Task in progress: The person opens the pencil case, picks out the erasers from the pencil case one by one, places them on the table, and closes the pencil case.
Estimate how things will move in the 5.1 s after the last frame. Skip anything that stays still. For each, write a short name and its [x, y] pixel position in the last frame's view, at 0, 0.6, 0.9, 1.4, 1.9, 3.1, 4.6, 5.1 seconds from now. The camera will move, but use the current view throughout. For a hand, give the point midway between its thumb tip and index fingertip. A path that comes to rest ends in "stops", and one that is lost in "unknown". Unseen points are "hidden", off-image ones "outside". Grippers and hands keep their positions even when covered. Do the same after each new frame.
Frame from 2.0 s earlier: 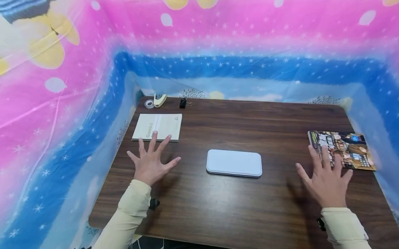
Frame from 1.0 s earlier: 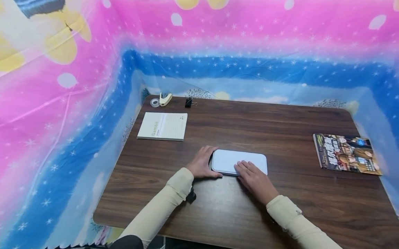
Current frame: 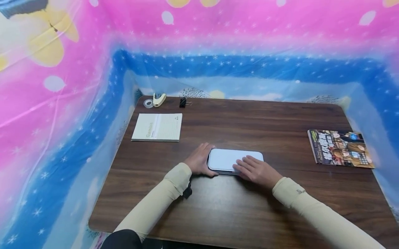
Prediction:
white metal pencil case: [235, 162] [236, 157] [236, 154] stops
beige eraser: hidden [251, 159] [251, 159] [251, 159] [251, 159] [251, 160] [280, 134] [280, 134]
right hand: [232, 166] [258, 131] [256, 131] [253, 135] [254, 133] [248, 158] [275, 132] [277, 132]

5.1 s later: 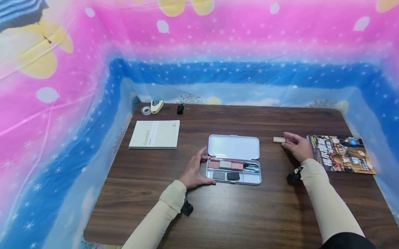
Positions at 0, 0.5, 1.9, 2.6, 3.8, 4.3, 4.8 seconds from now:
pink eraser: [237, 166] [236, 165] [277, 146] stops
off-white eraser: [225, 165] [225, 165] [225, 165] [225, 165] [224, 164] [224, 164] [239, 158]
right hand: [275, 137] [237, 162] [272, 146] [275, 146] [222, 162] [222, 162] [238, 158]

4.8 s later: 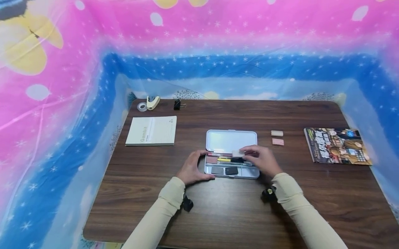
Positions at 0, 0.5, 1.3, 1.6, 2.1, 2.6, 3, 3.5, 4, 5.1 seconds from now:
off-white eraser: [238, 154] [275, 148] [278, 151] stops
black eraser: [231, 170] [231, 170] [231, 170] [231, 170] [231, 170] [230, 171] [230, 171] [255, 159] [277, 160] [279, 160]
right hand: [237, 153] [272, 147] [273, 151] [271, 149] [234, 166] [229, 170] [229, 170] [254, 159] [274, 160] [239, 164]

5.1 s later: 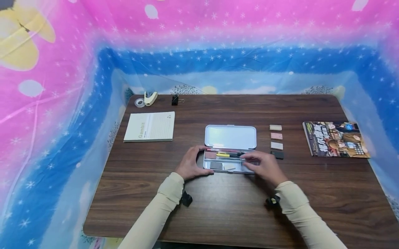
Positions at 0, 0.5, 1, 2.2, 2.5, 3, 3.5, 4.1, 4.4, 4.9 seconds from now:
gray eraser: [216, 165] [215, 165] [216, 165] [268, 152] [294, 158] stops
right hand: [237, 159] [213, 165] [213, 165] [264, 152] [289, 157] [291, 156] [272, 148] [211, 156] [210, 154] [208, 153]

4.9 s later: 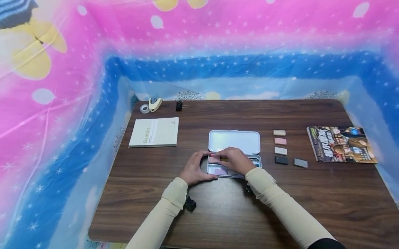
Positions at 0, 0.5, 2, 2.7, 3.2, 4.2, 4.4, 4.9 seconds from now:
salmon pink eraser: [214, 159] [236, 155] hidden [300, 171] stops
small white eraser: [234, 172] [234, 172] [234, 172] [233, 172] [233, 171] [309, 164] [318, 167] [318, 167]
right hand: [212, 158] [235, 155] [266, 165] [231, 169] [230, 170] [303, 163] [312, 165] [312, 166]

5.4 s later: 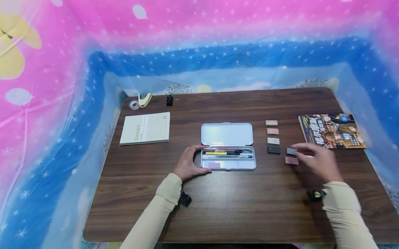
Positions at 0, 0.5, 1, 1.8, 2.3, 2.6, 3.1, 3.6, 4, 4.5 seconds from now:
purple eraser: [214, 165] [213, 165] [213, 165] [215, 162] [284, 156] [310, 164] [310, 166] stops
right hand: [284, 150] [212, 163] [211, 163] [213, 161] [280, 156] [305, 162] [304, 163] [301, 154] [256, 129] [248, 122]

